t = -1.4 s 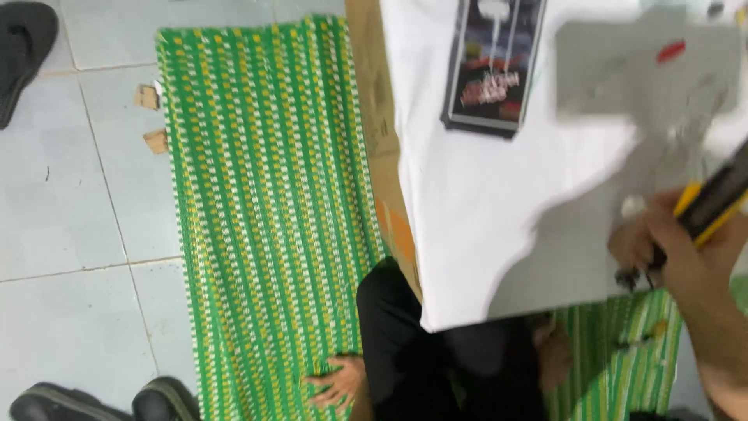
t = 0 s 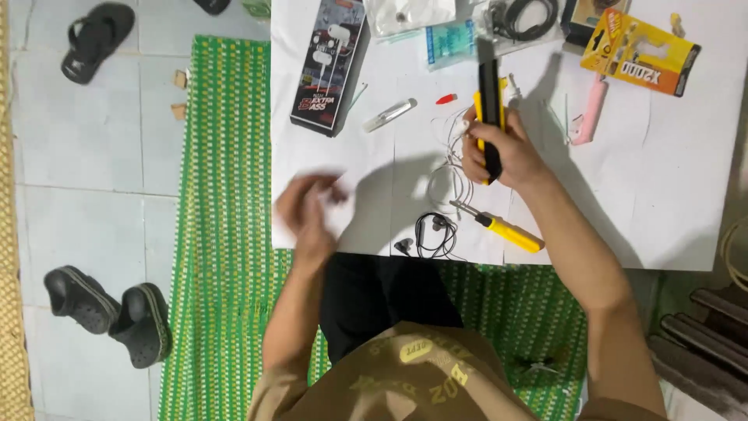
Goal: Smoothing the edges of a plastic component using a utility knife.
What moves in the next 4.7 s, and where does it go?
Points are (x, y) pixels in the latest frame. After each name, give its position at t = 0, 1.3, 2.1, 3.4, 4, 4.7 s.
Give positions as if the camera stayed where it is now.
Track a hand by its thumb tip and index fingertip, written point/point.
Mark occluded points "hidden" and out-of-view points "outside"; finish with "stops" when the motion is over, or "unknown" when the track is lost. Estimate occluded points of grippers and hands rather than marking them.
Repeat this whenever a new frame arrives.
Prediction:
yellow and black utility knife: (490, 111) (426, 62) (435, 107) (425, 111) (426, 112) (408, 110)
white wired earphones: (463, 125) (441, 139) (479, 42) (471, 56) (469, 60) (461, 66)
left hand: (318, 199)/(321, 176) (395, 35)/(410, 22) (456, 67)/(474, 36) (452, 85)/(471, 41) (451, 97)/(471, 48) (434, 102)/(460, 57)
right hand: (473, 124)/(464, 116) (445, 136)/(445, 134) (490, 48)/(487, 42) (481, 64)/(472, 67) (476, 73)/(470, 60) (471, 73)/(468, 76)

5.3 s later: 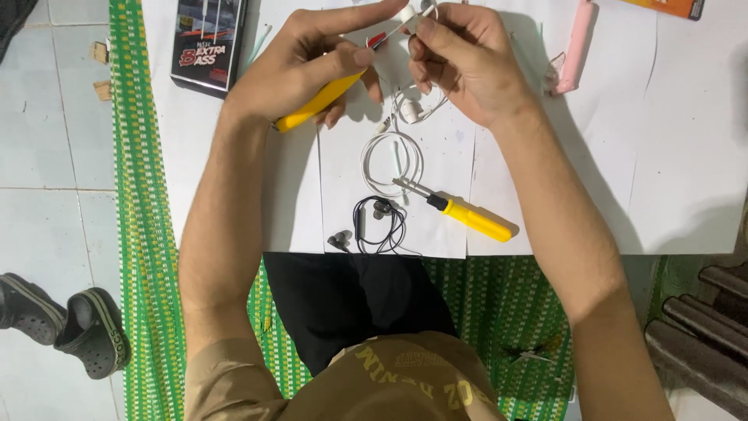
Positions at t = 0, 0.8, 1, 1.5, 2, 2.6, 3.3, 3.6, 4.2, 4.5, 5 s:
yellow and black utility knife: (332, 89) (329, 91) (329, 93) (331, 93) (337, 84) (348, 64) (346, 57) (341, 57) (335, 60) stops
white wired earphones: (408, 16) (406, 20) (405, 25) (403, 30) (404, 24) (404, 21) (407, 21) (407, 20) (405, 31) (406, 36) (406, 29)
left hand: (368, 63)/(403, 10) (359, 70)/(399, 9) (361, 73)/(397, 16) (359, 75)/(397, 23) (367, 73)/(395, 23) (384, 70)/(397, 12) (374, 56)/(397, 4) (373, 61)/(396, 3) (368, 70)/(398, 15) (365, 77)/(399, 22) (372, 65)/(397, 23)
right hand: (423, 27)/(412, 30) (418, 31)/(409, 33) (414, 37)/(408, 40) (413, 45)/(398, 45) (409, 42)/(396, 48) (407, 43)/(394, 37) (412, 39)/(401, 37) (413, 39)/(401, 37) (414, 47)/(401, 50) (416, 52)/(406, 61) (412, 48)/(402, 58)

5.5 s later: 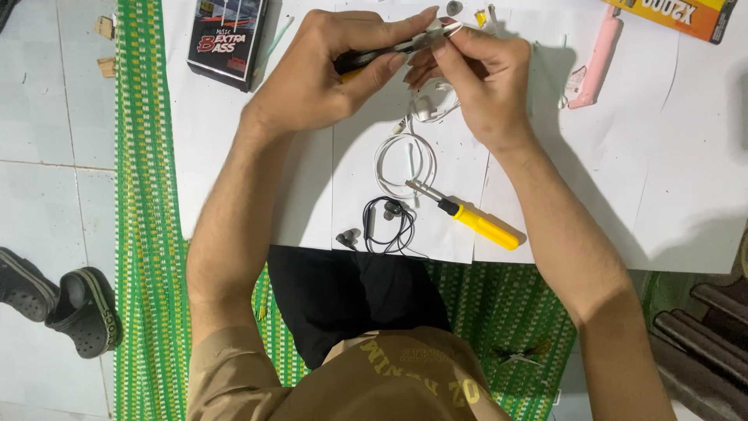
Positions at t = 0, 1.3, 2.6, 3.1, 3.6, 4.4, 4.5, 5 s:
yellow and black utility knife: (365, 57) (370, 59) (370, 59) (370, 67) (372, 73) (371, 67) (370, 67) (368, 62)
white wired earphones: (436, 28) (437, 29) (445, 26) (448, 37) (450, 45) (448, 35) (448, 33) (445, 30)
left hand: (403, 62)/(431, 20) (407, 65)/(430, 17) (414, 66)/(436, 12) (411, 75)/(441, 25) (412, 85)/(442, 37) (415, 77)/(442, 26) stops
right hand: (431, 47)/(419, 42) (434, 50)/(425, 29) (505, 3)/(447, 39) (460, 43)/(454, 64) (467, 47)/(460, 43) (460, 46)/(450, 74) (459, 45)/(449, 73) (453, 51)/(433, 67)

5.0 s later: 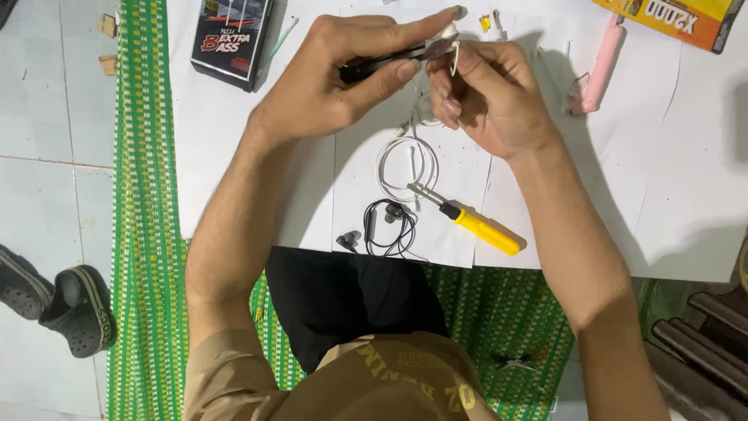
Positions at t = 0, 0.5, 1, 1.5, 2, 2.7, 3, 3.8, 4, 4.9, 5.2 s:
yellow and black utility knife: (374, 64) (371, 72) (370, 73) (368, 74) (365, 77) (364, 78) (364, 79) (367, 87) (370, 85) (382, 77) (385, 77)
white wired earphones: (451, 34) (450, 46) (450, 48) (445, 50) (441, 50) (439, 55) (439, 58) (447, 70) (452, 65) (459, 41) (460, 37)
left hand: (419, 78)/(447, 26) (410, 92)/(443, 39) (408, 93)/(442, 42) (407, 91)/(441, 37) (408, 99)/(438, 7) (406, 101)/(444, 38) (404, 100)/(442, 44) (407, 110)/(444, 58) (413, 108)/(448, 56) (424, 90)/(453, 26) (430, 81)/(455, 18)
right hand: (459, 55)/(439, 70) (461, 60)/(448, 64) (460, 62)/(444, 75) (450, 65)/(438, 73) (449, 71)/(434, 76) (446, 73)/(436, 86) (446, 75)/(441, 95) (457, 83)/(451, 103) (459, 78)/(454, 100) (462, 58)/(441, 66) (457, 54)/(441, 63)

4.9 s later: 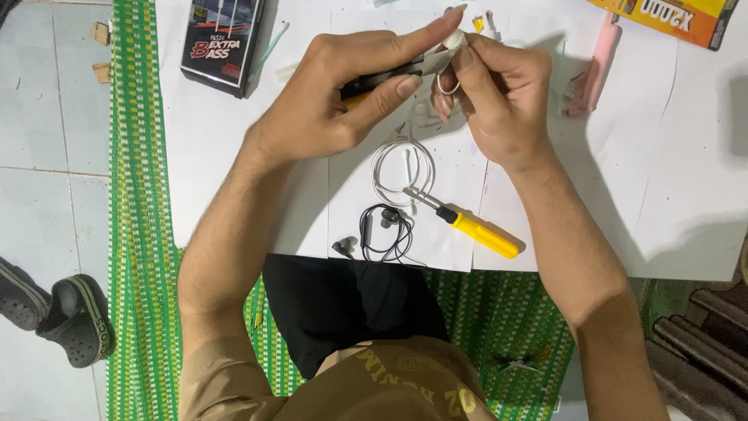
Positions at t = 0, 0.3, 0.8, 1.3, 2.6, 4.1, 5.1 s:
yellow and black utility knife: (376, 80) (379, 79) (385, 84) (389, 88) (378, 76) (403, 73) (432, 38)
white wired earphones: (455, 41) (456, 37) (458, 42) (462, 49) (467, 33) (442, 41) (476, 96)
left hand: (420, 91)/(447, 26) (426, 83)/(449, 18) (431, 86)/(454, 24) (434, 96)/(454, 30) (394, 36)/(425, 9) (432, 72)/(430, 90) (459, 102)/(474, 107)
right hand: (458, 58)/(437, 66) (453, 54)/(437, 63) (451, 58)/(449, 35) (464, 65)/(467, 37) (467, 58)/(450, 58) (446, 65)/(450, 45) (433, 58)/(432, 43)

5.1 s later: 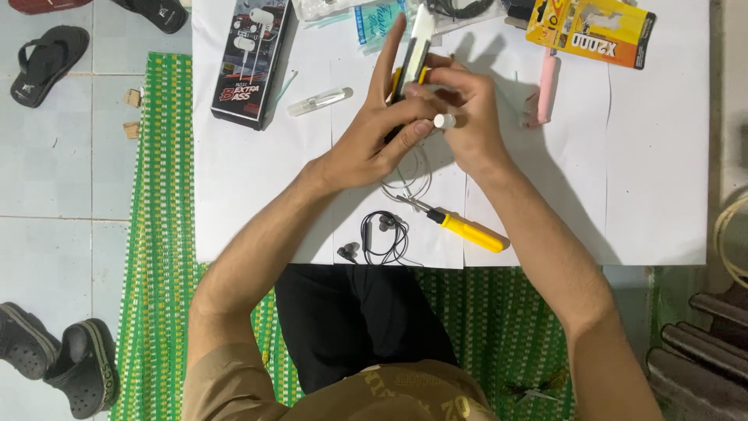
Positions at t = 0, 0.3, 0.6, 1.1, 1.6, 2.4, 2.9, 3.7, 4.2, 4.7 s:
yellow and black utility knife: (407, 82) (468, 49) (474, 83) (451, 93) (447, 101) (425, 120) (423, 123) (422, 125) (418, 134) (421, 129)
white wired earphones: (443, 120) (434, 102) (401, 64) (417, 89) (407, 81) (384, 63) (386, 69) (388, 73) (379, 60) (381, 66)
left hand: (430, 124)/(443, 130) (424, 112)/(428, 115) (391, 78)/(406, 90) (413, 105)/(423, 113) (403, 97)/(401, 95) (388, 76)/(382, 82) (385, 82)/(386, 75) (383, 86)/(388, 78) (375, 74)/(379, 67) (380, 78)/(379, 72)
right hand: (409, 97)/(408, 86) (497, 38)/(481, 26) (500, 41)/(470, 46) (428, 87)/(427, 81) (430, 87)/(427, 87) (407, 119)/(414, 121) (402, 127)/(412, 140) stops

